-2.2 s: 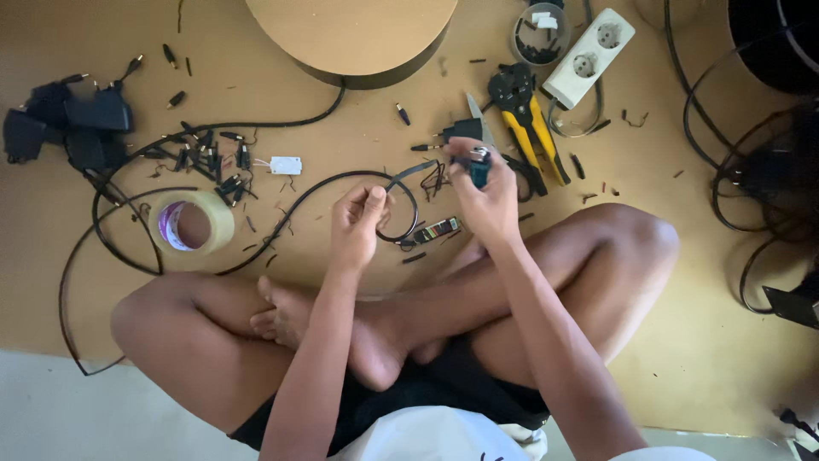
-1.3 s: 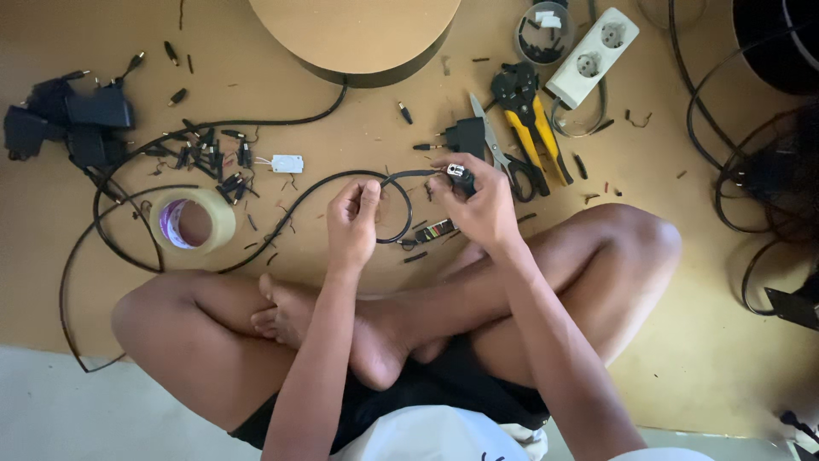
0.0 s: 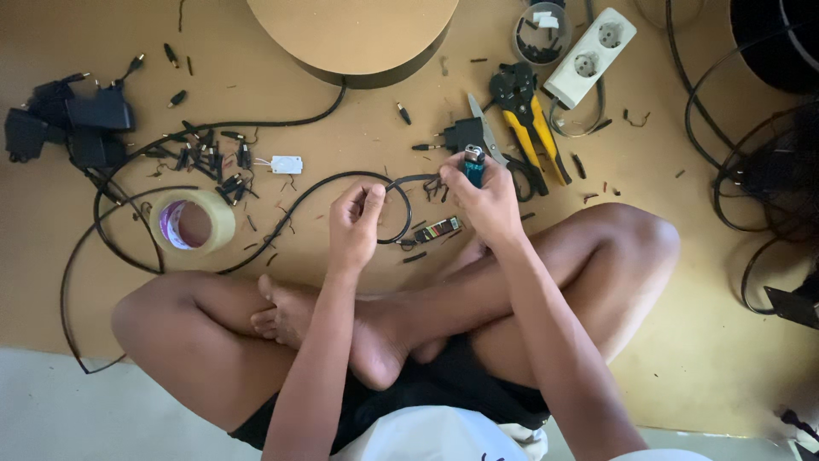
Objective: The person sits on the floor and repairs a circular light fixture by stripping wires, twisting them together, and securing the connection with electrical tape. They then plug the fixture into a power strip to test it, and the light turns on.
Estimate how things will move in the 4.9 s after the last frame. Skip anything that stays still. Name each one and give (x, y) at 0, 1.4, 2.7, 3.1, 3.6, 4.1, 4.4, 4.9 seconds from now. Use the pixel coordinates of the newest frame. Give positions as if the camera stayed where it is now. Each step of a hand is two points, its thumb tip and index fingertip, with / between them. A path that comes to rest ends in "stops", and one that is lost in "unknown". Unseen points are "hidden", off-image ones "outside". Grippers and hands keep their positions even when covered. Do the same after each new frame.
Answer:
teal lighter: (473, 168) (456, 204) (470, 208) stops
black power adapter: (465, 134) (465, 134) (494, 106) (632, 42) (634, 44) (625, 49) (613, 55) (604, 57)
long black lamp cable: (348, 174) (333, 175) (339, 173) (366, 162) (426, 133) (416, 132) (395, 132) (388, 133)
left hand: (381, 186)/(389, 203) (352, 174)/(367, 183) (384, 199)/(394, 198) (432, 223)/(435, 221) (445, 202)/(439, 226) (443, 204)/(437, 221) (440, 207)/(438, 213) (445, 211)/(442, 217)
right hand: (444, 177)/(444, 171) (466, 206)/(468, 200) (475, 124)/(501, 116) (626, 64)/(648, 28) (619, 58)/(651, 30) (607, 61)/(635, 30) (584, 68)/(628, 37) (574, 68)/(623, 39)

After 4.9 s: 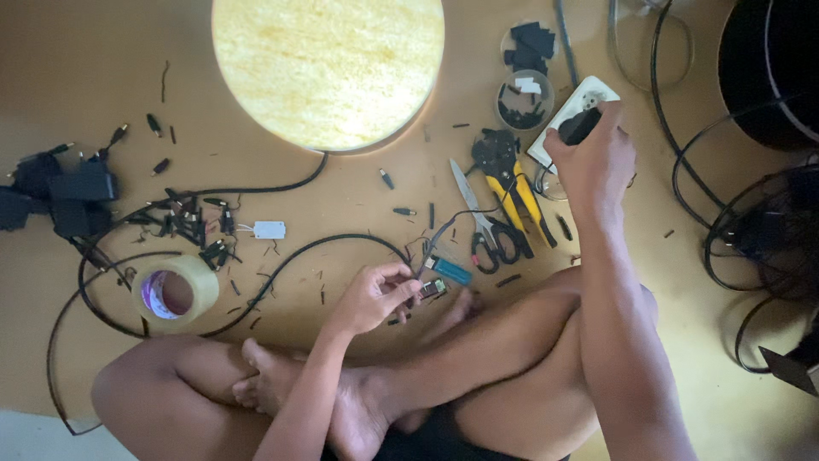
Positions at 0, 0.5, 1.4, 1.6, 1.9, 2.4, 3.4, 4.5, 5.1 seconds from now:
round light fixture with black rim: (328, 51) (328, 51) (328, 51) (328, 51) (328, 51) (321, 34) (308, 38) (313, 292) (298, 307)
long black lamp cable: (348, 236) (342, 225) (304, 259) (312, 251) (349, 224) (45, 344) stops
left hand: (419, 284)/(417, 289) (432, 299)/(441, 263) (481, 270)/(477, 234) (476, 279)/(477, 246) (460, 245)/(458, 217) (264, 119)/(245, 122) (280, 178)/(195, 141) (401, 299)/(379, 245) (306, 283)/(207, 255)
right hand: (551, 135)/(599, 109) (544, 131)/(591, 105) (554, 153)/(578, 127) (550, 161)/(578, 130) (470, 207)/(465, 171) (388, 128)/(431, 105) (379, 157)/(449, 117) (413, 340)/(435, 247) (396, 359)/(408, 286)

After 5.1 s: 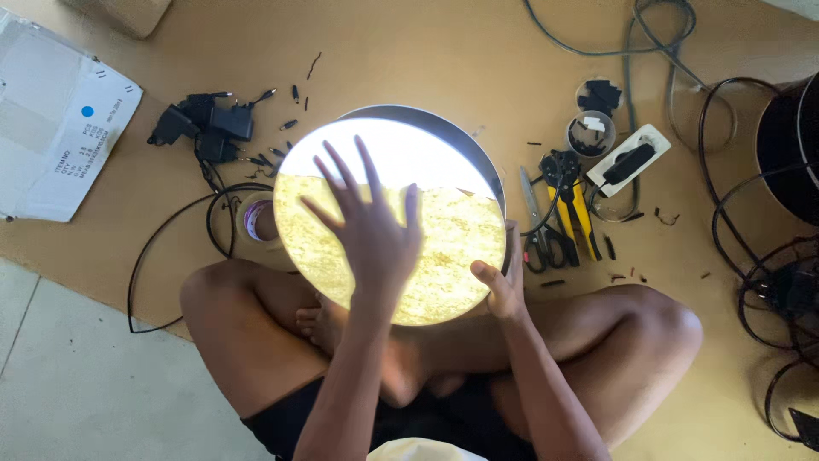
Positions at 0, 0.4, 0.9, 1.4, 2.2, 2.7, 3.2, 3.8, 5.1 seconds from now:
round light fixture with black rim: (389, 218) (403, 212) (405, 191) (404, 160) (403, 189) (375, 181) (361, 169) (370, 164) (321, 183)
left hand: (413, 185)/(358, 138) (487, 220)/(483, 169) (329, 157)/(312, 143) (299, 146)/(298, 131) (274, 187)/(290, 151) (422, 227)/(360, 167) (385, 209)/(296, 150) (365, 224)/(319, 158) (262, 233)/(222, 190)
right hand: (466, 266)/(480, 223) (476, 248)/(485, 221) (485, 192)/(497, 164) (490, 187)/(515, 139) (473, 251)/(522, 186) (432, 253)/(482, 206) (401, 276)/(452, 205) (369, 275)/(423, 211) (262, 247)/(249, 168)

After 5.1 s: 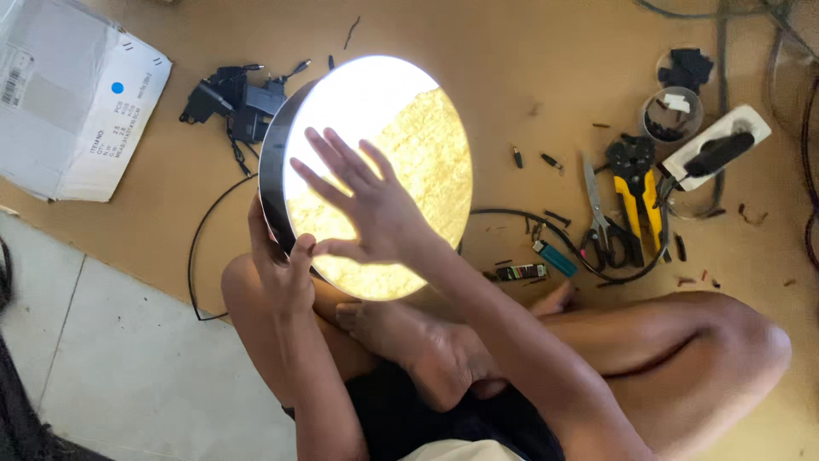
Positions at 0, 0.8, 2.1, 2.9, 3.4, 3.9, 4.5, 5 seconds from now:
round light fixture with black rim: (371, 178) (367, 169) (381, 170) (386, 176) (385, 170) (399, 172) (398, 180) (397, 173)
left hand: (310, 238)/(265, 186) (309, 232)/(261, 189) (316, 237)/(268, 190) (334, 235)/(285, 184) (340, 234)/(289, 178) (342, 225)/(296, 193) (346, 227)/(306, 191) (341, 227)/(293, 190)
right hand: (309, 250)/(294, 163) (308, 223)/(290, 161) (389, 139)/(400, 85) (335, 244)/(318, 183) (547, 196)/(544, 192) (593, 231)/(589, 225) (568, 247)/(565, 246) (552, 235)/(560, 228)

